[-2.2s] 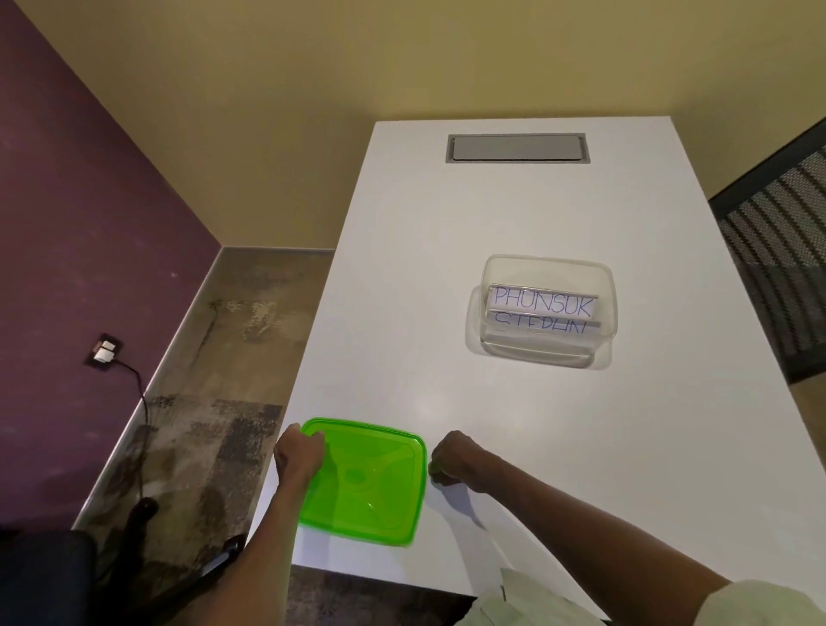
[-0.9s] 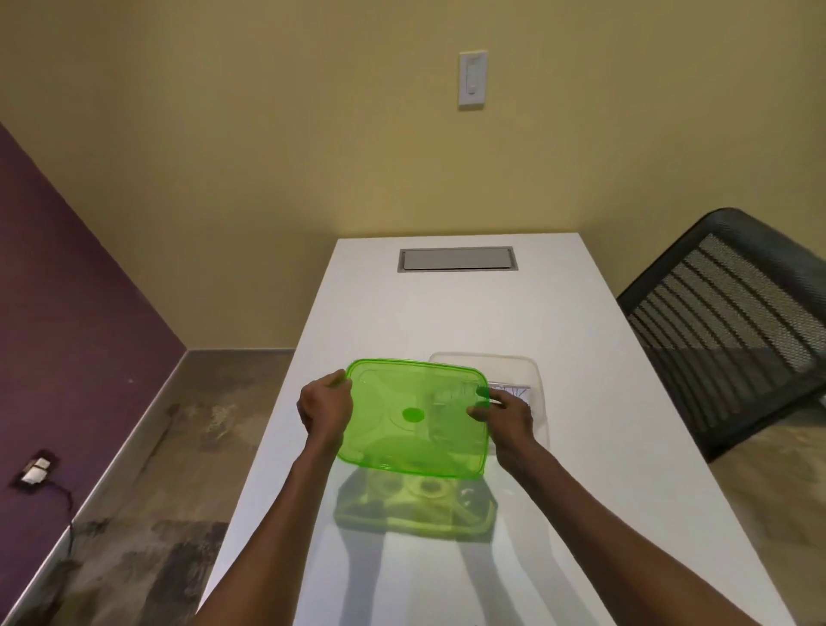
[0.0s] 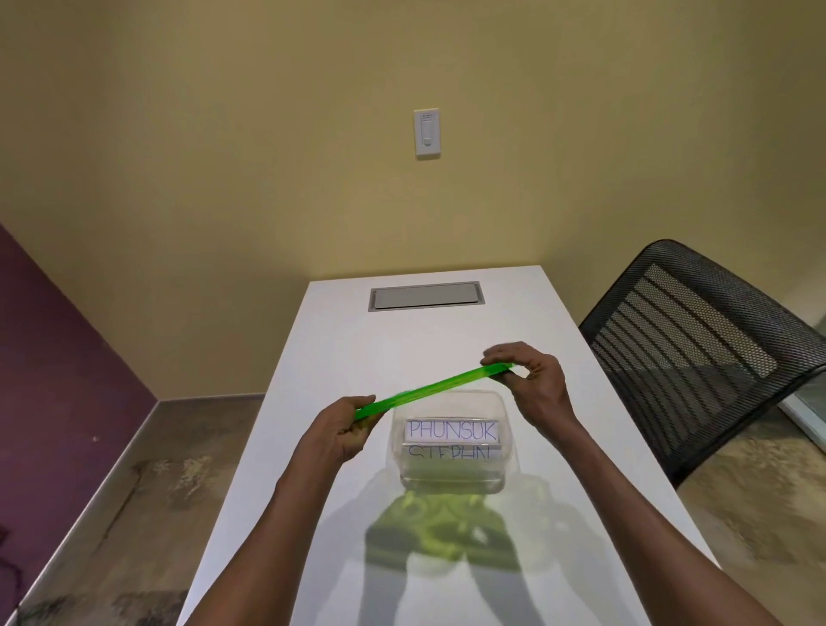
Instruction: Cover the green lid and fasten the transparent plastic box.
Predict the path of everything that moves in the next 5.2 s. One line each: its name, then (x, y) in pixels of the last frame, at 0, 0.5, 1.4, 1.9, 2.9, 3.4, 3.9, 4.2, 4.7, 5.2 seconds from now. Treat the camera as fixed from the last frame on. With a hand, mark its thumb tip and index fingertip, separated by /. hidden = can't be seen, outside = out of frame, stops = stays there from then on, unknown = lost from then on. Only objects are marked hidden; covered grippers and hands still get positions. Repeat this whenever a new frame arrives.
green plastic lid: (432, 390) (444, 387) (455, 415) (451, 419) (451, 419) (452, 420) stops
left hand: (376, 401)/(381, 401) (382, 397)/(380, 386) (392, 444)/(400, 436) (389, 448)/(396, 442) (409, 430)/(401, 414) (489, 412)/(471, 377) (501, 435)/(476, 393) (501, 434)/(476, 394) (459, 411)/(438, 387) (395, 388)/(407, 404)
right hand: (492, 374)/(485, 362) (507, 390)/(514, 376) (509, 450)/(507, 421) (505, 449)/(505, 423) (505, 451)/(515, 453) (502, 391)/(513, 407) (492, 393)/(504, 398) (491, 393)/(503, 398) (491, 387)/(492, 394) (405, 387)/(415, 397)

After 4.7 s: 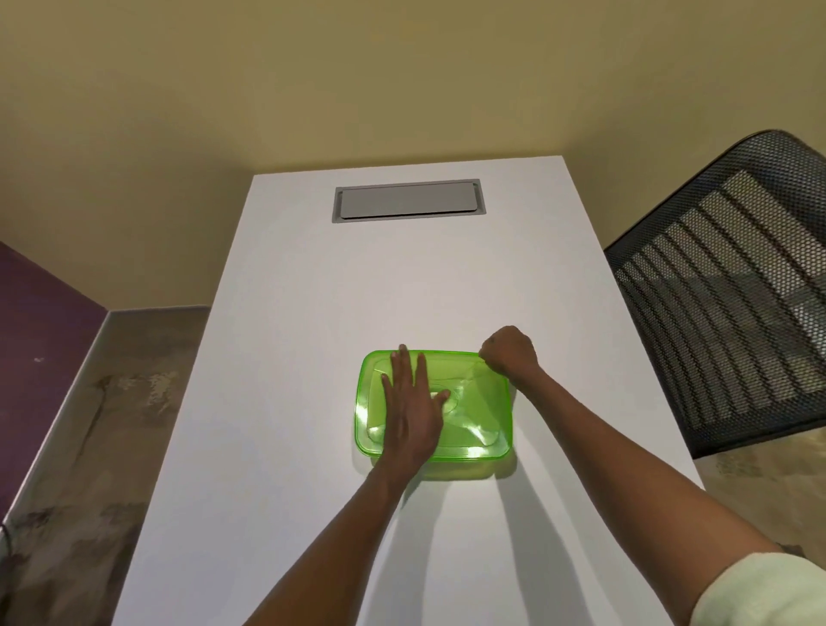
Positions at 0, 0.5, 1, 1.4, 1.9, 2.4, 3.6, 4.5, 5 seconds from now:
left hand: (446, 388)/(418, 353) (360, 355)/(377, 373) (361, 354)/(373, 370) (362, 354)/(371, 370) (361, 354)/(373, 372) (369, 370)/(369, 393) (344, 442)/(358, 446) (489, 441)/(472, 399) (491, 451)/(474, 420)
right hand: (490, 352)/(490, 360) (375, 352)/(388, 362) (371, 352)/(398, 352) (373, 354)/(397, 349) (373, 353)/(392, 356) (375, 387)/(380, 375) (375, 467)/(366, 452) (520, 439)/(528, 430) (493, 451)/(509, 455)

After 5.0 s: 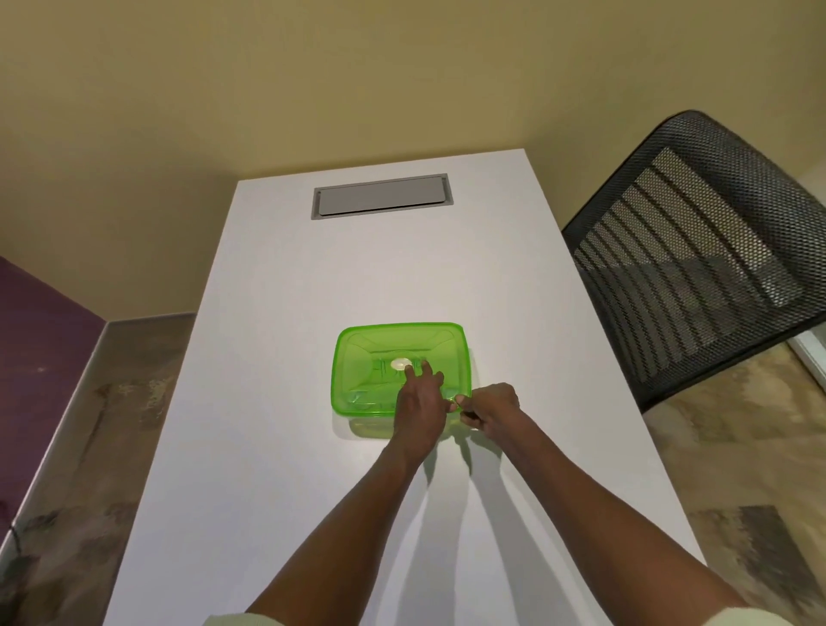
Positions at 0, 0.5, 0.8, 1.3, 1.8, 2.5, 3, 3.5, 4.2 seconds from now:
left hand: (451, 403)/(436, 379) (450, 404)/(436, 381) (451, 371)/(439, 345) (457, 358)/(439, 323) (454, 359)/(440, 326) (385, 344)/(378, 317) (388, 370)/(376, 337) (390, 364)/(369, 334) (387, 362)/(367, 331)
right hand: (453, 405)/(466, 406) (454, 405)/(467, 404) (455, 364)/(476, 368) (449, 325)/(464, 329) (459, 324)/(460, 322) (418, 340)/(429, 317) (407, 360)/(425, 328) stops

